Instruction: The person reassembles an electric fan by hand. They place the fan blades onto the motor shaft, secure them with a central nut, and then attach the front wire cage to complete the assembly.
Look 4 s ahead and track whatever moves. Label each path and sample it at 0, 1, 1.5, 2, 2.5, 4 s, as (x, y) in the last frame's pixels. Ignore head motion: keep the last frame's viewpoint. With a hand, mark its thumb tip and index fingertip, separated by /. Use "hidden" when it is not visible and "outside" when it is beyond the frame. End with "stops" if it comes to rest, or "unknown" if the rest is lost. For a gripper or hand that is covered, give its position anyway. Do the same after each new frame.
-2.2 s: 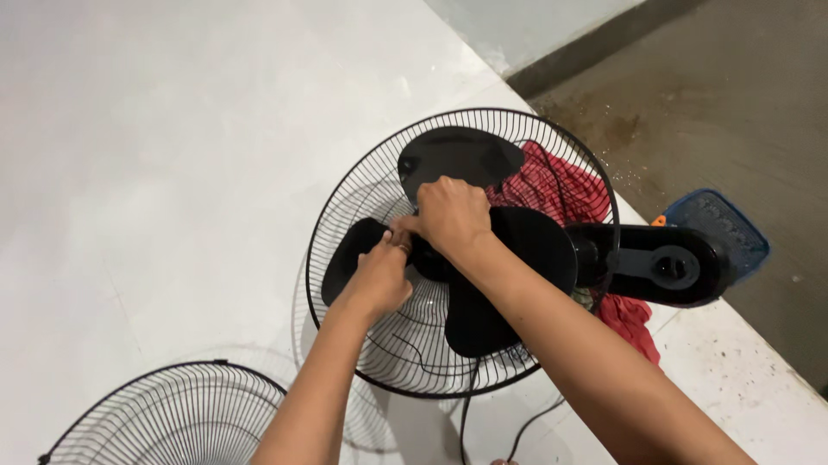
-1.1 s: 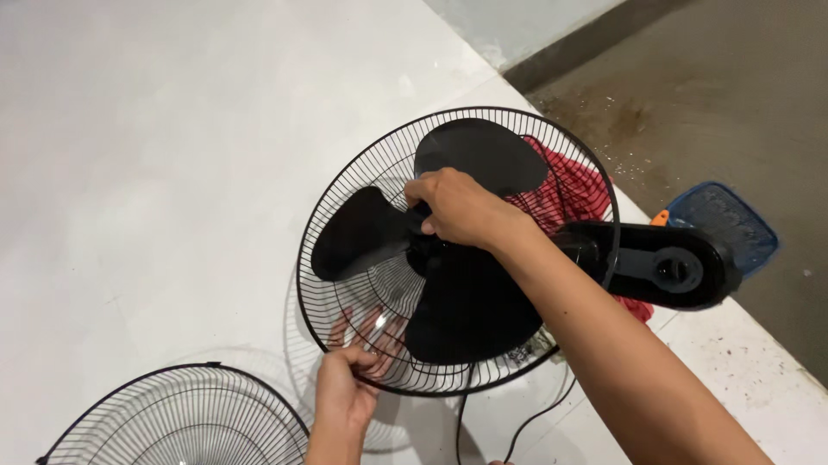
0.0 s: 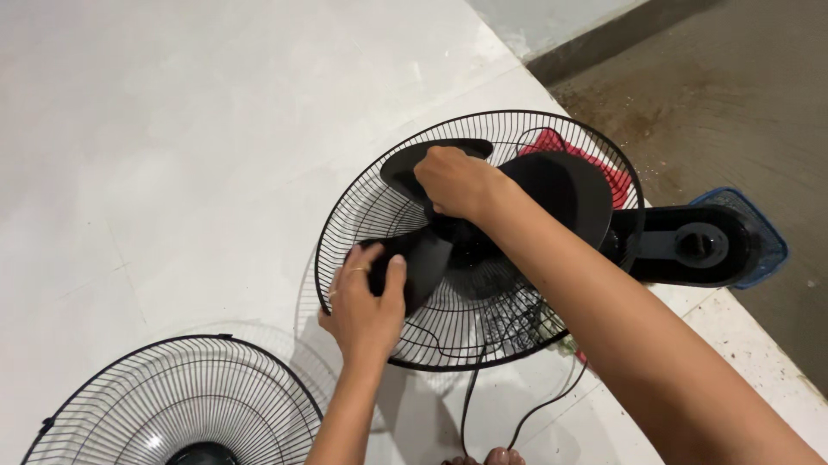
left hand: (394, 263)/(374, 250) (369, 301)/(383, 260) (368, 303)/(382, 259) (369, 301)/(383, 259) (368, 302)/(383, 259) (363, 287)/(375, 241)
right hand: (441, 202)/(446, 190) (446, 209)/(434, 191) (430, 197)/(438, 187) (440, 220)/(447, 189) (432, 192)/(455, 187) (435, 211)/(436, 188)

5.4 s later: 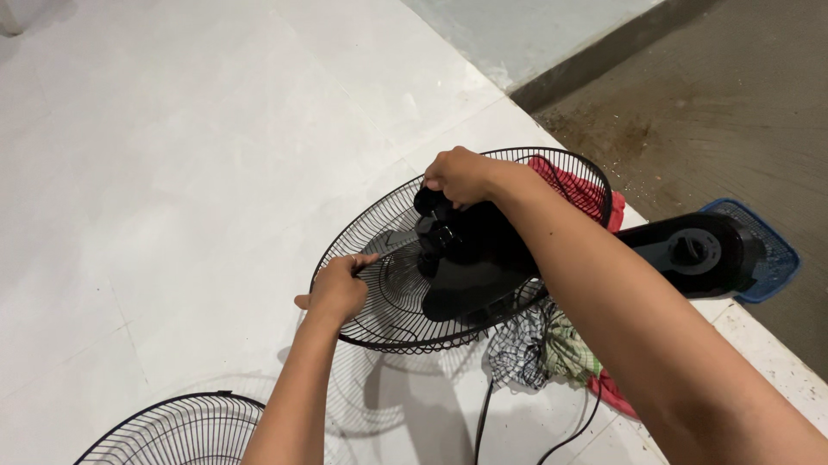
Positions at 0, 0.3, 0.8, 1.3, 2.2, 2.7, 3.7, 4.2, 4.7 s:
black fan body with rear wire cage: (498, 253) (499, 253) (499, 252) (498, 249) (480, 243) (465, 227) (496, 256) (497, 265) (492, 268)
small black blade nut: (428, 200) (431, 196) (408, 205) (354, 178) (354, 178) (354, 195) (444, 213) (441, 212) (453, 212)
left hand: (349, 291)/(375, 262) (349, 293)/(375, 261) (351, 291)/(374, 262) (356, 294)/(372, 261) (362, 306)/(375, 257) (368, 307)/(376, 259) (420, 290)/(414, 237) (417, 284)/(415, 242) (418, 236)/(415, 227)
right hand: (435, 187)/(440, 194) (446, 190)/(442, 188) (447, 187)/(438, 191) (446, 191)/(436, 195) (382, 193)/(382, 180) (364, 201)/(354, 191) (456, 211)/(436, 216) (458, 214)/(431, 211) (472, 208)/(442, 193)

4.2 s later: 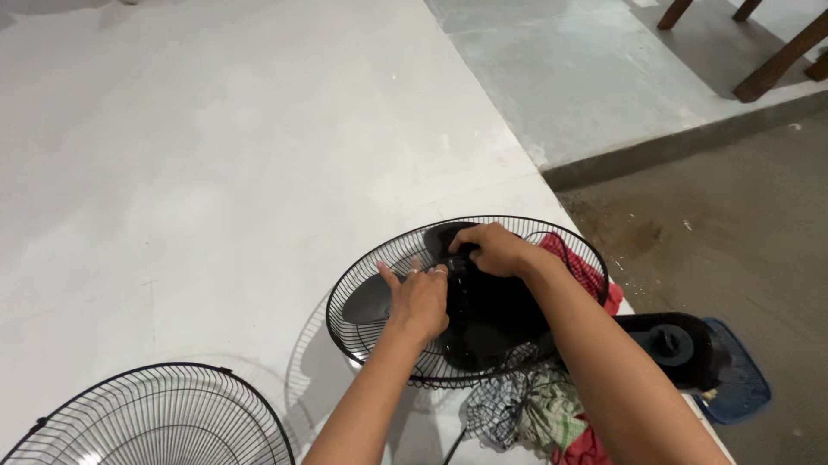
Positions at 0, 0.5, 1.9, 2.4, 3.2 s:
small black blade nut: (464, 252) (475, 255) (454, 242) (448, 247) (445, 246)
left hand: (431, 308)/(437, 271) (441, 268)/(439, 258) (453, 291)/(440, 267) (452, 288)/(428, 236) (446, 283)/(430, 241)
right hand: (479, 257)/(456, 249) (492, 256)/(468, 237) (464, 251)/(449, 234) (464, 247)/(444, 234) (460, 254)/(436, 242)

